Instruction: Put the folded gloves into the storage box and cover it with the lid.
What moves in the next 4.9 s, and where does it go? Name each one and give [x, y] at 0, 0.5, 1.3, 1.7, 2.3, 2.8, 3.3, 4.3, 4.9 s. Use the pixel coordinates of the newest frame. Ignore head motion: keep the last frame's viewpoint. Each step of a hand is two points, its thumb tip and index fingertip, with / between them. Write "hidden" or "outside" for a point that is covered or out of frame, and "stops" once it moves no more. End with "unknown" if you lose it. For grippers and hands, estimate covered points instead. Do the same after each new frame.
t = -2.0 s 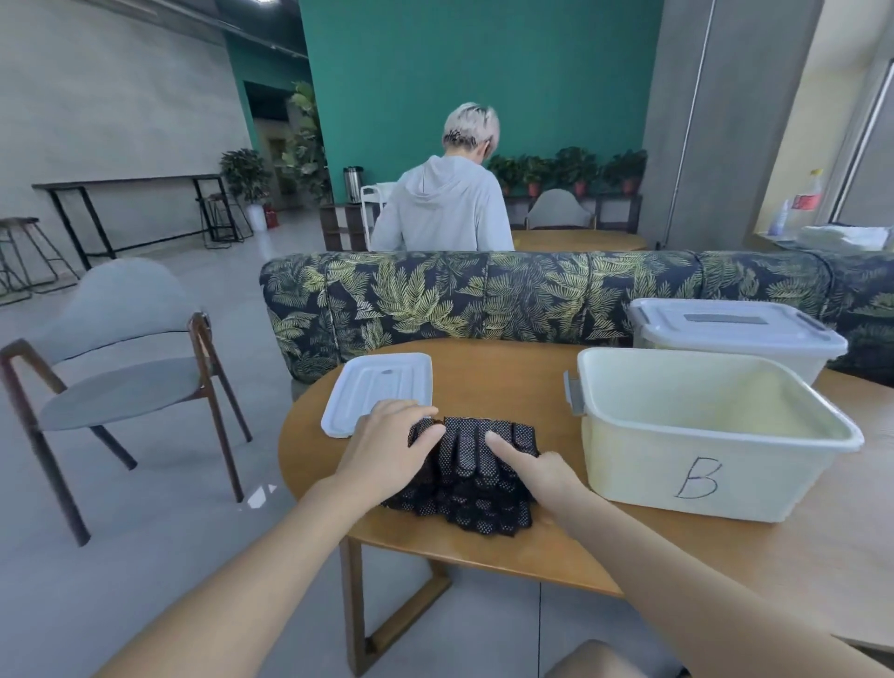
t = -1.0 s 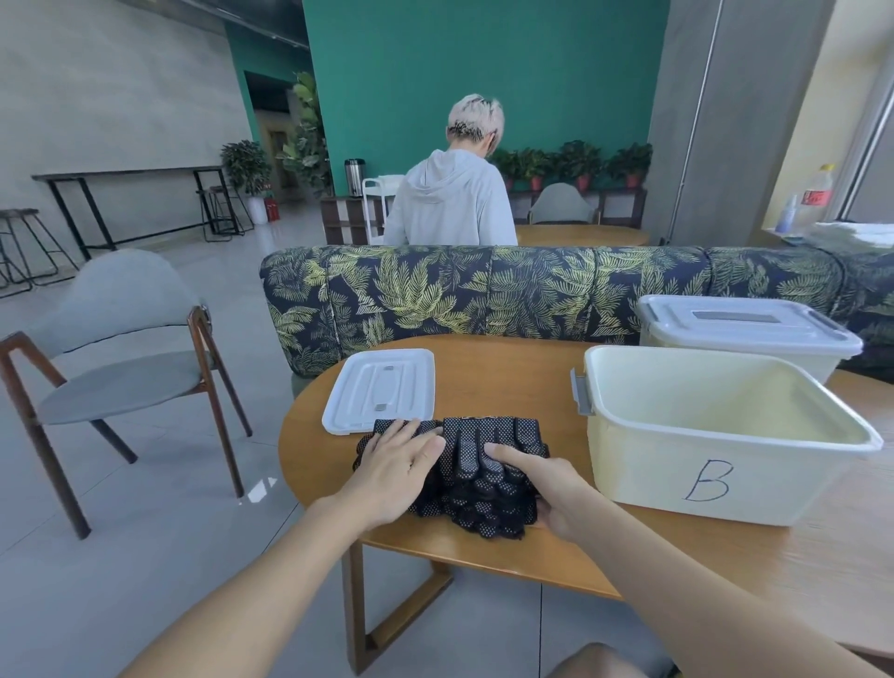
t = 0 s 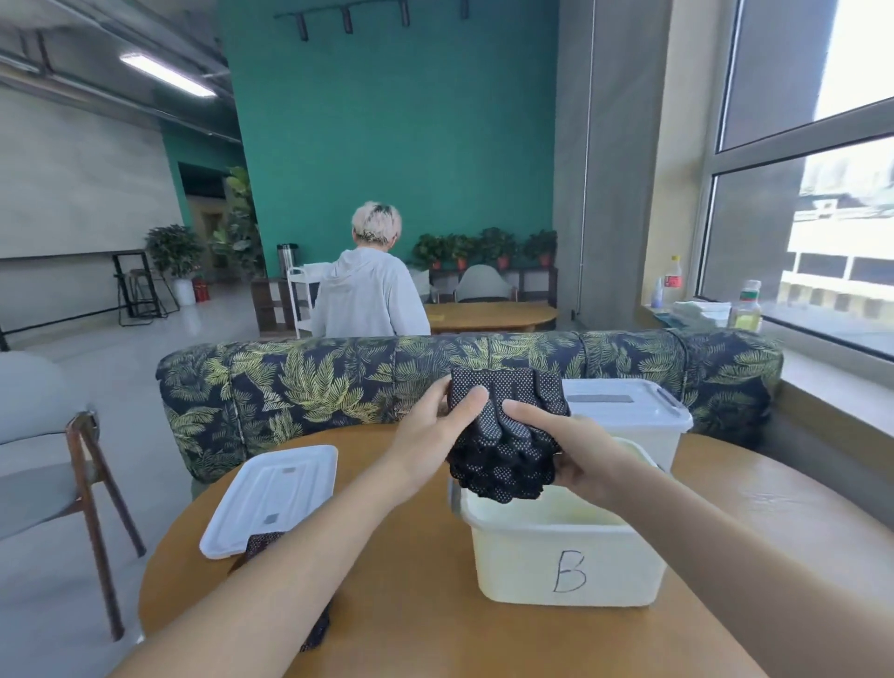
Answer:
stack of black dotted gloves: [506, 432] [529, 472] [525, 516] [524, 511] [528, 508] [512, 494] stops
stack of black dotted gloves: [279, 580] [279, 580] [279, 580] [279, 580] [279, 580] [279, 580] [280, 588] [293, 594] [327, 516]
left hand: [483, 382]/[457, 368] [519, 436]/[514, 434] [516, 492]/[503, 475] [524, 483]/[525, 463] [533, 503]/[530, 478] [464, 460]/[464, 439] [289, 537]/[297, 518] [289, 572]/[290, 553] [322, 514]/[315, 481]
right hand: [500, 413]/[500, 423] [532, 458]/[525, 462] [537, 523]/[522, 522] [527, 504]/[552, 516] [555, 527]/[568, 518] [505, 466]/[511, 477] [341, 544]/[347, 546] [314, 572]/[324, 573] [350, 502]/[355, 502]

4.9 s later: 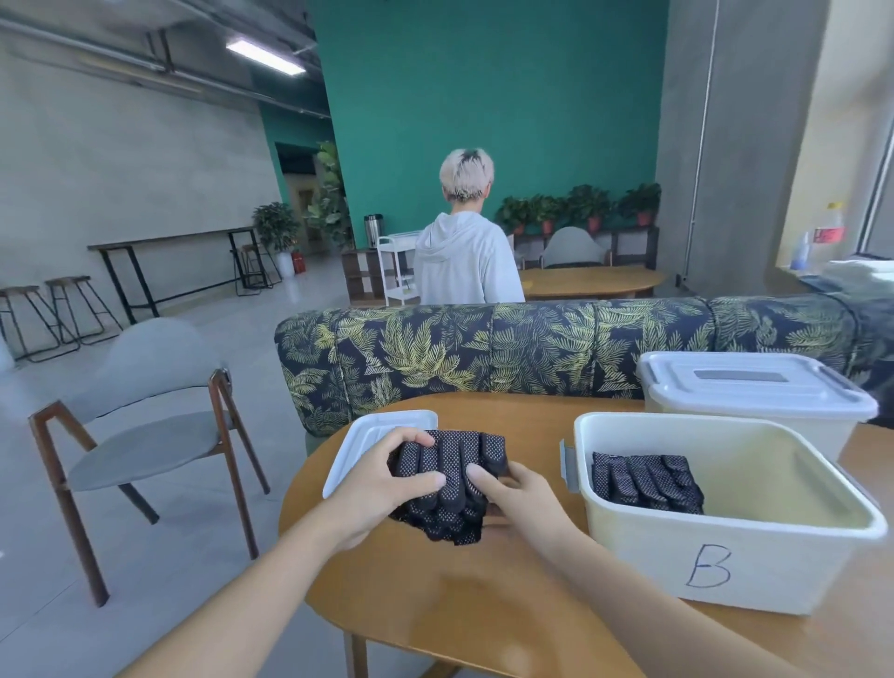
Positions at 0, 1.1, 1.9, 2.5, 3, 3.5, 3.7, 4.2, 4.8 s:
stack of black dotted gloves: [447, 482] [776, 421] [762, 489] [765, 500] [748, 513] [740, 513] [739, 514] [742, 498] [742, 498]
left hand: [444, 481]/[436, 447] [814, 405]/[758, 380] [782, 507]/[755, 471] [798, 479]/[782, 421] [770, 488]/[759, 464] [755, 481]/[776, 474] [754, 481]/[765, 473] [616, 419]/[638, 411] [393, 494]/[393, 481]
right hand: [469, 470]/[472, 470] [810, 392]/[795, 414] [792, 466]/[806, 435] [817, 462]/[812, 452] [820, 464]/[815, 456] [824, 462]/[819, 458] [822, 459]/[819, 464] [675, 432]/[676, 424] [430, 502]/[441, 491]

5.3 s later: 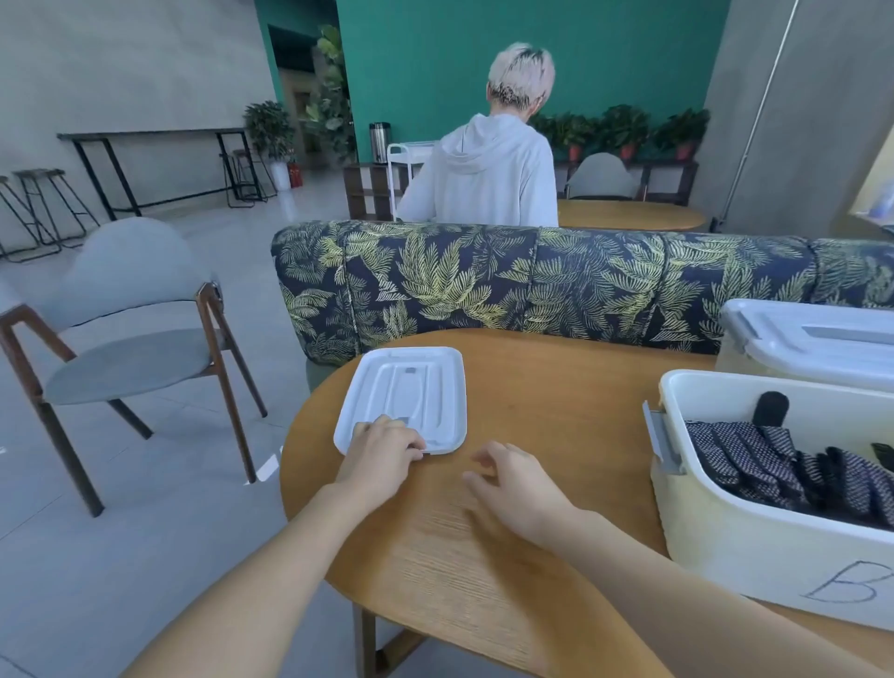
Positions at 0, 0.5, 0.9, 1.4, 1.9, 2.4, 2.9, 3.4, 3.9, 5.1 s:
white plastic box lid: [404, 398] [488, 315] [691, 225] outside [828, 415] [819, 426] [796, 449] [793, 446] [796, 445] [776, 454]
lidded storage box marked A: [820, 351] [820, 351] [820, 351] [820, 351] [820, 351] [820, 351] [820, 351] [820, 351] [820, 351] [848, 368]
left hand: [419, 442]/[424, 443] [446, 311]/[446, 303] [669, 146]/[642, 142] [792, 224]/[754, 214] [760, 377]/[702, 347] [750, 383]/[728, 399] [744, 418]/[672, 399] [749, 421]/[679, 390] [708, 421]/[687, 382] [820, 348]/[769, 317]
right hand: [466, 471]/[472, 455] [515, 374]/[518, 347] [796, 248]/[840, 196] outside outside outside outside outside outside outside

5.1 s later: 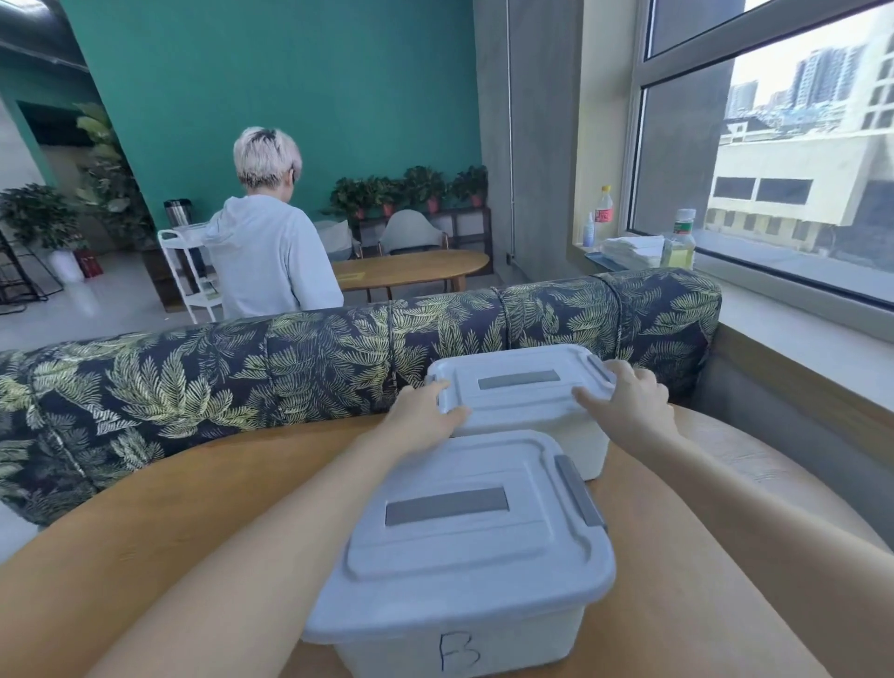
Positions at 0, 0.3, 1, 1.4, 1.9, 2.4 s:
lidded storage box marked A: [522, 405] [521, 403] [487, 297] [430, 377] [432, 481] [435, 474]
left hand: [470, 407]/[445, 380] [493, 408]/[461, 384] [438, 297]/[393, 258] [322, 330]/[295, 309] [313, 446]/[312, 408] [401, 646]/[320, 528]
right hand: [577, 389]/[609, 366] [563, 387]/[595, 361] [554, 277]/[604, 237] [526, 296]/[570, 255] [529, 407]/[580, 342] [515, 634]/[550, 535]

